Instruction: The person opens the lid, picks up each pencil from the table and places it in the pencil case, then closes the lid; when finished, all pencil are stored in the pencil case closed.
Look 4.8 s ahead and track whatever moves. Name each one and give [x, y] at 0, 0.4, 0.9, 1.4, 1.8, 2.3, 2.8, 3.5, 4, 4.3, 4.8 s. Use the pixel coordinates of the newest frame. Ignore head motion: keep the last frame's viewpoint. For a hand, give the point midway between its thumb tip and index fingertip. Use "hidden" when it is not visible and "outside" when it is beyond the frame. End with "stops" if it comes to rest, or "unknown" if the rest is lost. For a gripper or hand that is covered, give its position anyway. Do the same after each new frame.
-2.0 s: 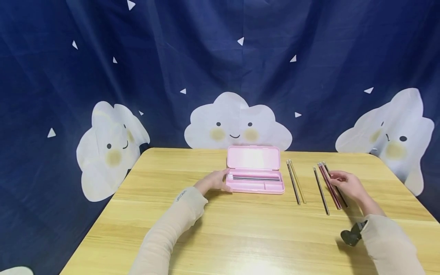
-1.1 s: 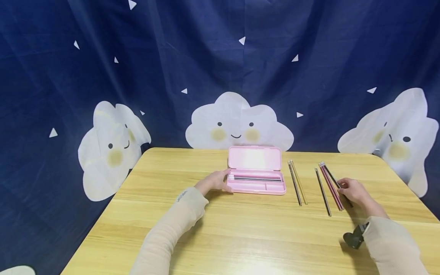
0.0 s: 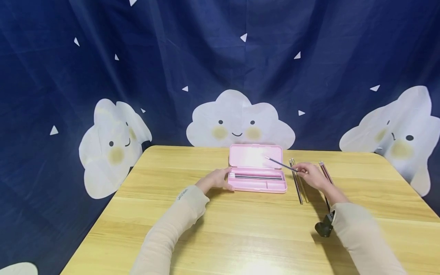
dark blue striped pencil: [287, 167] [270, 171] [259, 172] [253, 173] [254, 173] stops
red striped pencil: [328, 175] [328, 175] [328, 175] [328, 175] [328, 175] [328, 175] [328, 175] [328, 175] [330, 186] [328, 184] [327, 177]
red striped pencil: [325, 175] [325, 175] [325, 175] [325, 175] [325, 175] [325, 175] [325, 175] [325, 175] [325, 175] [326, 184] [329, 186]
right hand: [295, 172] [276, 173] [265, 173] [260, 174] [261, 173] [273, 171] [294, 172] [325, 177] [332, 184] [331, 185] [327, 179]

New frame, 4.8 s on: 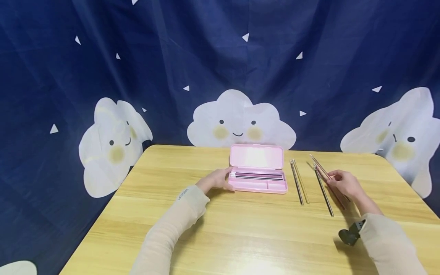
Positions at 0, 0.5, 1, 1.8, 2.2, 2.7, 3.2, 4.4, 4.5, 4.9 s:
red striped pencil: [329, 178] [298, 173] [266, 172] [254, 173] [253, 173] [258, 173] stops
right hand: [328, 179] [303, 176] [275, 174] [258, 173] [257, 173] [272, 171] [297, 171] [327, 184] stops

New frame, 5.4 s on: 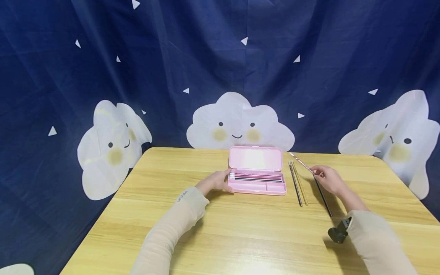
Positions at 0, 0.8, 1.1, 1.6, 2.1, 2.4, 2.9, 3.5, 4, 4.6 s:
red striped pencil: [309, 170] [263, 174] [256, 174] [254, 173] stops
right hand: [313, 174] [267, 176] [262, 177] [259, 176] [256, 175] [256, 175] [259, 176] [283, 174] [302, 179] [316, 185]

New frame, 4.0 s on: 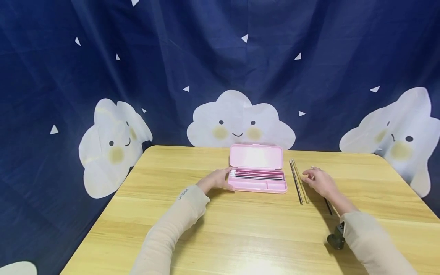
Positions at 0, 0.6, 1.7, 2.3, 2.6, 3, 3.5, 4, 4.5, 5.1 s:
black striped pencil: [328, 205] [322, 190] [314, 172] [282, 170] [265, 171] [255, 173] [252, 173] [253, 173] [258, 174] [258, 174]
right hand: [303, 177] [316, 183] [313, 173] [283, 173] [269, 174] [258, 175] [253, 175] [255, 175] [268, 173] [289, 173]

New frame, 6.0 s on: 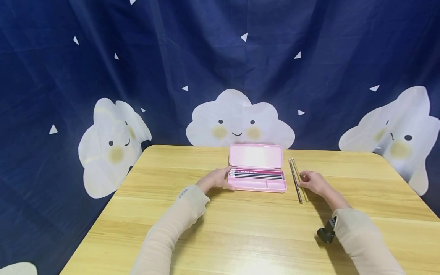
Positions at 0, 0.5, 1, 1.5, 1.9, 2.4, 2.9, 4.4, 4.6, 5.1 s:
yellow pencil: [300, 180] [303, 175] [287, 163] [266, 173] [257, 173] stops
right hand: [299, 180] [304, 176] [291, 168] [269, 175] [260, 175] [258, 175] [258, 176] [290, 178] [291, 178] [296, 174]

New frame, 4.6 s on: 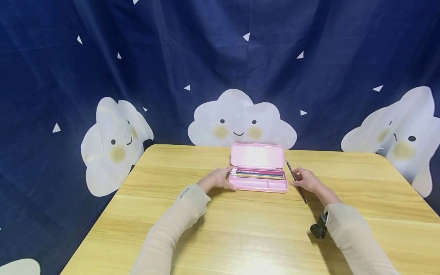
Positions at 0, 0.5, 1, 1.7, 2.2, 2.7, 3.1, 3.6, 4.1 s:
black striped pencil: [296, 181] [300, 175] [296, 167] [264, 174] [255, 172] [255, 172] stops
right hand: [292, 179] [298, 174] [294, 164] [268, 175] [257, 178] [263, 173] [284, 159] [282, 158] unknown

